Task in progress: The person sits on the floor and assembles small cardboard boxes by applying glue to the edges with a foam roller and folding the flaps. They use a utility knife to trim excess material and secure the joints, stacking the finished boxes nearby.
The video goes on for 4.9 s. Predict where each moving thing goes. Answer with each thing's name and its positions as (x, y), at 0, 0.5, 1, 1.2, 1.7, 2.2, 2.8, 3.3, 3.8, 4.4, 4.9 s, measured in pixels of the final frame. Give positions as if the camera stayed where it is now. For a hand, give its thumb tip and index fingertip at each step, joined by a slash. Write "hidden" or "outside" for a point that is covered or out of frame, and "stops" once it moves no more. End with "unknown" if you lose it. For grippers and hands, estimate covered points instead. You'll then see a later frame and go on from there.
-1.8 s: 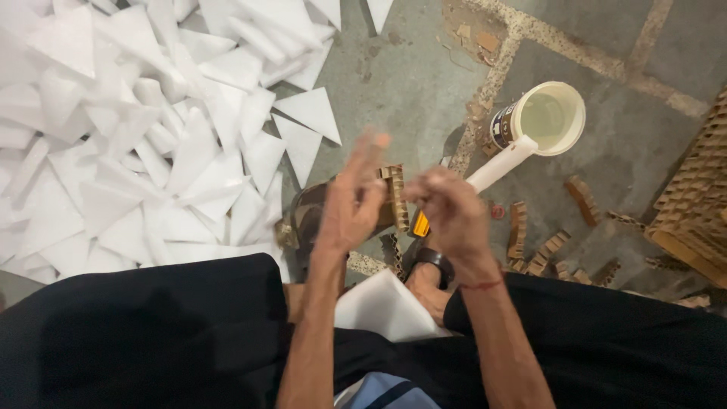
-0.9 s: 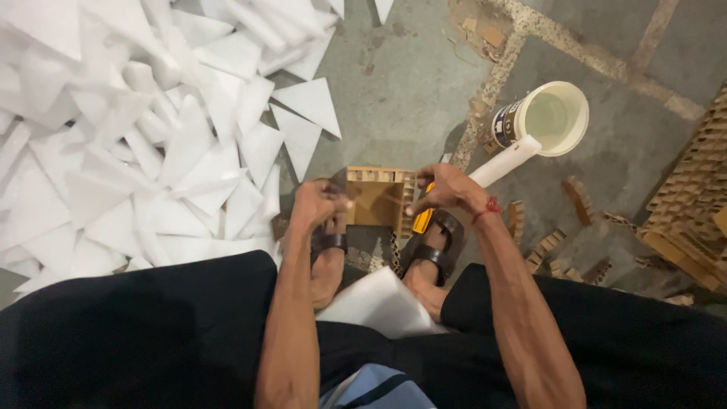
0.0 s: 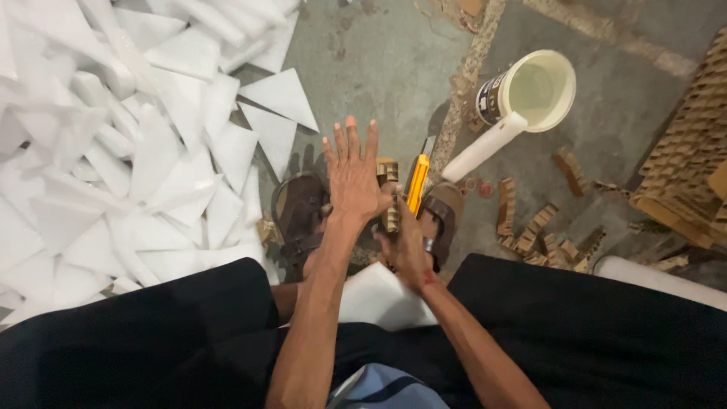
folded honeycomb cardboard corner box: (387, 187) (390, 192) (356, 187) (357, 182) stops
left hand: (399, 187)/(370, 121) (401, 192)/(380, 136) (397, 204)/(382, 195) (393, 202)/(383, 193) (395, 207)/(384, 194) (399, 197)/(386, 197) (399, 199)/(383, 196) (401, 199)/(386, 198) (399, 200)/(386, 195) (387, 209)/(381, 194) (397, 210)/(385, 197)
right hand: (377, 231)/(398, 196) (402, 231)/(407, 199) (418, 170)/(410, 147) (416, 173)/(395, 154) (415, 171)/(395, 155) (400, 165)/(395, 158) (395, 167)/(389, 158) (403, 164)/(394, 148) (399, 179)/(399, 167) (406, 177)/(412, 133) (405, 177)/(404, 143)

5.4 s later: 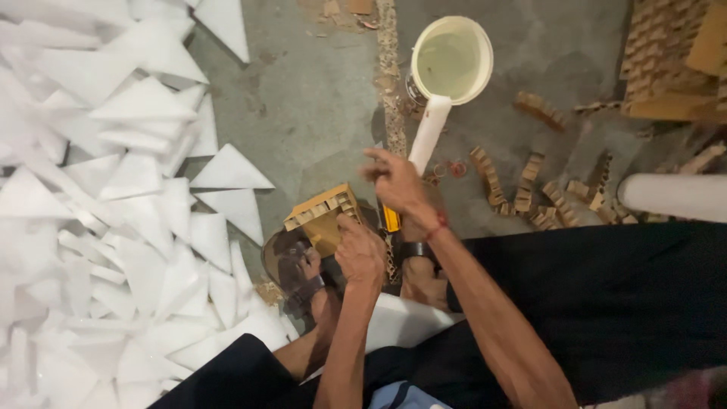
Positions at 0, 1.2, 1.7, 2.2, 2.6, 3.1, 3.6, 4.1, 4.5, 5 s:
folded honeycomb cardboard corner box: (323, 218) (321, 219) (319, 219) (321, 212) (297, 198) (311, 182) (313, 200) stops
left hand: (362, 225)/(349, 224) (363, 224)/(348, 231) (363, 221)/(348, 227) (366, 213)/(349, 215) (272, 217)/(274, 202) (277, 200)/(300, 198) (285, 152)/(271, 142) (285, 163)/(282, 160) (283, 161)/(277, 160) (211, 139)/(181, 88)
right hand: (386, 181)/(365, 150) (361, 191)/(345, 169) (371, 195)/(349, 172) (383, 173)/(369, 138) (389, 220)/(366, 161) (348, 217)/(338, 169) (346, 197)/(330, 173) (347, 193)/(336, 170) stops

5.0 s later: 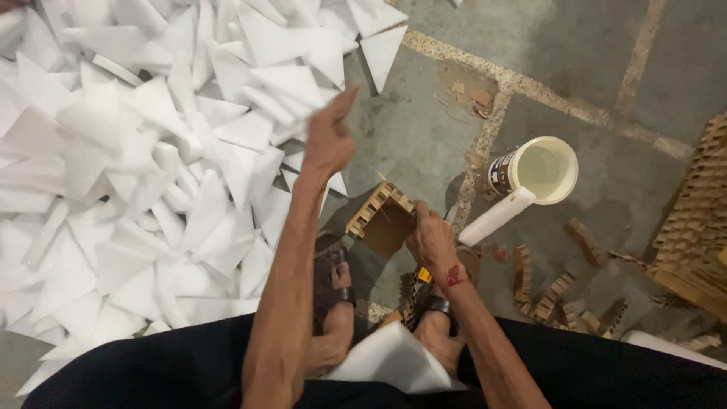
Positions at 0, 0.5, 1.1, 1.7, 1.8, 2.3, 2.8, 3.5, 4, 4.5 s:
folded honeycomb cardboard corner box: (383, 218) (381, 220) (381, 218) (381, 217) (382, 219) (384, 205) (401, 242) (408, 255) stops
left hand: (352, 134)/(356, 90) (374, 172)/(376, 172) (374, 160)/(373, 154) (382, 125)/(346, 102) (386, 191)/(347, 161) (379, 242)/(387, 204) (404, 282)/(426, 254) (412, 292)/(418, 267) (403, 294)/(416, 275) (420, 303)/(415, 270)
right hand: (416, 226)/(417, 206) (414, 229)/(415, 206) (414, 232)/(416, 205) (414, 227)/(414, 207) (414, 224)/(415, 205) (446, 241)/(437, 200) (455, 218)/(437, 201) (453, 288)/(470, 211) (457, 226)/(474, 204) (445, 250)/(480, 207)

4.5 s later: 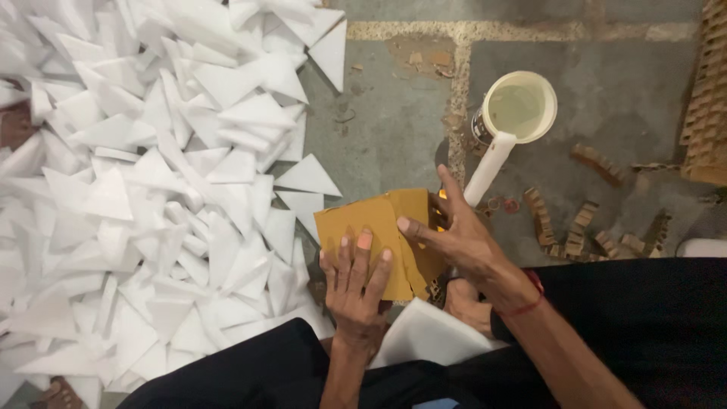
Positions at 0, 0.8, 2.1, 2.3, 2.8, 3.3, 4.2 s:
folded honeycomb cardboard corner box: (378, 241) (382, 241) (379, 231) (377, 229) (380, 230) (389, 202) (372, 186)
left hand: (399, 280)/(387, 250) (389, 268)/(380, 243) (369, 267)/(382, 233) (377, 263)/(388, 235) (387, 266)/(403, 237) (367, 225)/(378, 185) (390, 195)/(381, 177)
right hand: (402, 224)/(443, 170) (400, 270)/(444, 188) (405, 276)/(440, 195) (410, 239)/(443, 184) (412, 197)/(440, 187) (413, 210)/(447, 187) (498, 202)/(493, 195)

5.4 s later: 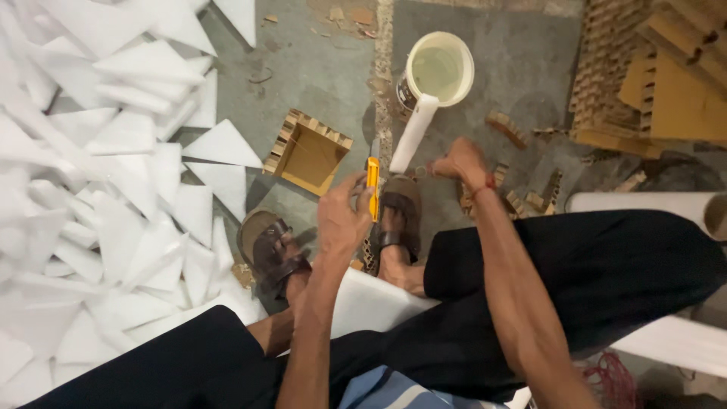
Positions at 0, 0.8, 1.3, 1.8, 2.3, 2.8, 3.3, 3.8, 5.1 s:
thin rubber band: (420, 173) (308, 182) (302, 181) (310, 169) (300, 148) hidden hidden hidden hidden
left hand: (372, 190)/(363, 174) (239, 203)/(245, 172) (261, 200)/(236, 142) (290, 170)/(274, 153) (291, 153)/(224, 111) (303, 143)/(283, 103) (299, 141)/(283, 102) (299, 141)/(284, 103) (305, 118)/(306, 102)
right hand: (432, 167)/(452, 162) (367, 173)/(356, 170) (350, 167)/(320, 90) (345, 178)/(333, 118) (329, 145)/(344, 93) (309, 145)/(296, 96) (308, 147)/(294, 95) (310, 148)/(296, 97) (328, 144)/(328, 121)

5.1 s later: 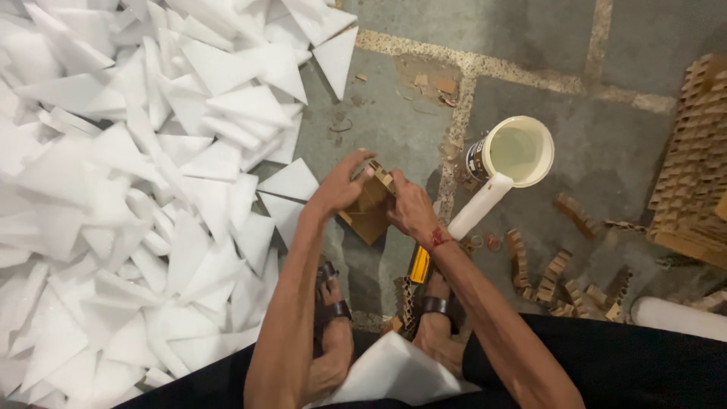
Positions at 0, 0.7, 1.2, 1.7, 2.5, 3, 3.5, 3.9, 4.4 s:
folded honeycomb cardboard corner box: (368, 204) (375, 202) (431, 85) (604, 85) outside stops
left hand: (371, 171)/(374, 155) (377, 166)/(377, 149) (307, 158)/(291, 142) (323, 175)/(308, 156) (347, 176)/(340, 185) (345, 191)/(335, 184) (361, 195)/(350, 189) (358, 200)/(352, 192) (459, 166)/(450, 156)
right hand: (388, 198)/(392, 176) (394, 207)/(398, 177) (469, 95)/(477, 95) (620, 92)/(601, 100) outside/(684, 98) outside outside (726, 152)/(709, 146) (691, 256)/(675, 240)

